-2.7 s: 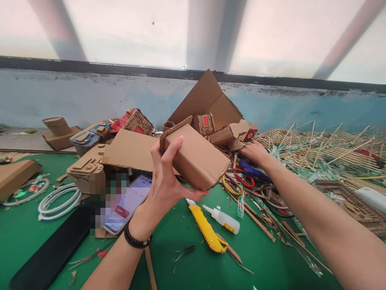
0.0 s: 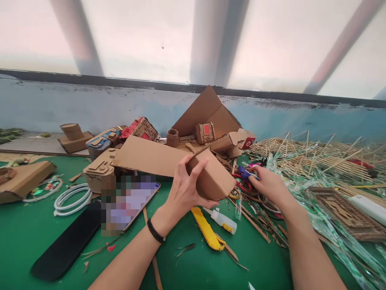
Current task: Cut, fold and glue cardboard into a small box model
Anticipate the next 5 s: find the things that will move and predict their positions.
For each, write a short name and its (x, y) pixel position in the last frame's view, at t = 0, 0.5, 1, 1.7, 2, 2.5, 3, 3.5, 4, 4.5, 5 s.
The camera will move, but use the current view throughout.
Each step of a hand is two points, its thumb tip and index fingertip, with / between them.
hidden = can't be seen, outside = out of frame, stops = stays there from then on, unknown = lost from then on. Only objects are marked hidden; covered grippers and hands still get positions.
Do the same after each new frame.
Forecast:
small cardboard house model: (212, 175) (217, 181) (215, 179) (217, 176) (225, 180) (225, 180) (225, 180) (222, 179) (224, 183) (206, 172) (205, 164)
blue hot glue gun: (247, 173) (259, 157) (262, 155) (260, 152) (266, 152) (263, 151) (272, 151) (249, 158) (246, 158) (264, 154) (249, 159)
clear plastic wrapper strip: hidden hidden (245, 160) (241, 157) (245, 148) (240, 141) (181, 150) stops
left hand: (213, 202)/(206, 158) (215, 206)/(215, 166) (215, 205)/(213, 164) (223, 198)/(239, 172) (239, 189)/(233, 166) (244, 142)/(238, 150) (179, 148)/(175, 148) (213, 190)/(210, 180) (220, 183)/(200, 156) (202, 167)/(186, 159) (203, 178)/(188, 153)
right hand: (252, 174)/(249, 172) (260, 165)/(261, 165) (262, 159)/(260, 166) (264, 159)/(258, 163) (270, 158)/(264, 163) (265, 159)/(258, 165) (274, 156)/(265, 163) (255, 159)/(246, 169) (250, 160)/(239, 164) (262, 162)/(256, 167) (242, 172)/(244, 174)

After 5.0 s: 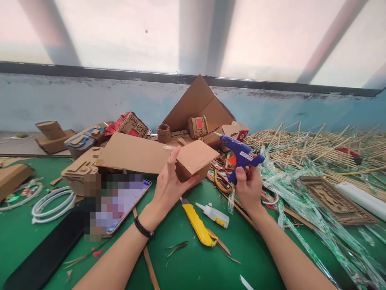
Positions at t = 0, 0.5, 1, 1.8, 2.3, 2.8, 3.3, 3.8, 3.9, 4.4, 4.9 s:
small cardboard house model: (195, 161) (207, 165) (204, 176) (205, 165) (195, 164) (190, 152) (188, 150) (187, 151) (189, 151) (192, 153) (192, 153)
blue hot glue gun: (241, 154) (241, 151) (246, 151) (254, 151) (239, 154) (225, 160) (226, 164) (242, 153) (256, 150) (261, 148) (256, 148)
left hand: (194, 175)/(177, 150) (193, 163)/(189, 158) (211, 178)/(196, 164) (205, 180)/(191, 163) (188, 167)/(167, 146) (180, 162)/(165, 152) (180, 162)/(166, 152) (179, 162)/(163, 152) (180, 163)/(163, 152) (183, 164)/(166, 152) (183, 165)/(166, 152)
right hand: (234, 167)/(237, 169) (241, 159)/(234, 161) unknown

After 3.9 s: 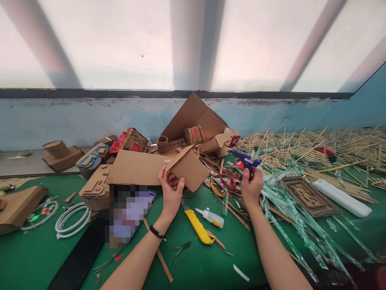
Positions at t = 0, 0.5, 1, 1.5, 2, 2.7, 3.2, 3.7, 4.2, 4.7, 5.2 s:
small cardboard house model: (189, 168) (190, 169) (191, 169) (192, 169) (192, 170) (192, 170) (192, 171) (177, 192) (174, 200) stops
blue hot glue gun: (245, 160) (249, 158) (245, 158) (241, 157) (238, 160) (233, 154) (230, 167) (233, 169) stops
small white glue bottle: (212, 217) (212, 217) (212, 217) (212, 217) (212, 217) (212, 217) (212, 217) (212, 217) (212, 217) (210, 212) (210, 208)
left hand: (182, 177)/(167, 166) (184, 178)/(168, 166) (185, 178)/(169, 166) (185, 179)/(170, 167) (185, 179)/(170, 166) (186, 179)/(171, 166) (188, 181)/(172, 165) (170, 207)/(147, 190) (174, 222)/(152, 207) (174, 219)/(153, 203) (174, 219)/(153, 203)
right hand: (245, 169)/(247, 171) (247, 167)/(244, 167) (241, 166)/(239, 164) (239, 168)/(238, 158) (242, 169)/(246, 160) (240, 161)/(238, 158) (238, 174)/(235, 169) (225, 191)/(221, 181) (220, 208)/(214, 203) (213, 215)/(212, 212) (214, 212)/(213, 206)

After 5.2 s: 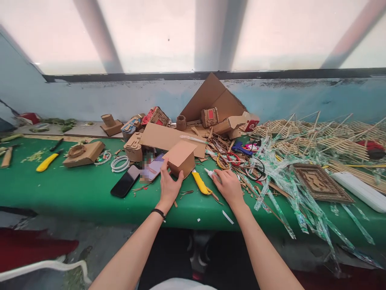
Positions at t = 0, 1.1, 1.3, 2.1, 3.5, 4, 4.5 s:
small cardboard house model: (181, 159) (181, 159) (181, 159) (180, 160) hidden (175, 173) (180, 158)
small white glue bottle: (212, 176) (219, 171) (219, 171) (217, 170) (223, 172) stops
right hand: (213, 175)/(214, 172) (220, 173)/(218, 168) (222, 173)/(218, 167) (221, 172)/(216, 163) unknown

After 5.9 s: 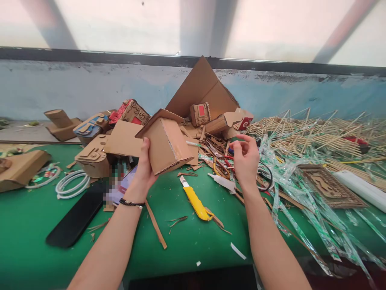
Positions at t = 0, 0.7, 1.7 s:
scissors with red and yellow handles: (222, 165) (221, 162) (225, 145)
left hand: (148, 136)/(157, 137) (158, 141)/(153, 139) (169, 148)/(150, 137)
right hand: (234, 142)/(233, 138) (220, 161)/(227, 159) (228, 141)/(214, 146)

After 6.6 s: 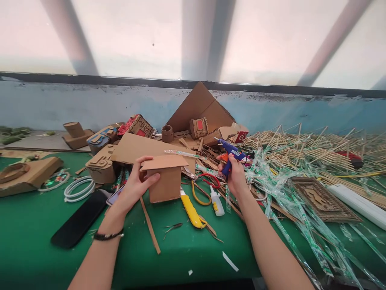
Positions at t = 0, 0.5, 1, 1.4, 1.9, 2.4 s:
blue hot glue gun: (231, 152) (233, 155) (230, 151) (216, 155) (199, 157) (211, 166)
left hand: (159, 172)/(152, 159) (168, 186)/(146, 156) (173, 206)/(174, 206) (223, 175)/(218, 163) (206, 171)/(206, 168) (218, 182)/(211, 182)
right hand: (228, 154)/(222, 158) (230, 153)/(224, 157) (223, 156)/(223, 155) (212, 167)/(214, 149) (229, 164)/(223, 161) (226, 181)/(226, 180)

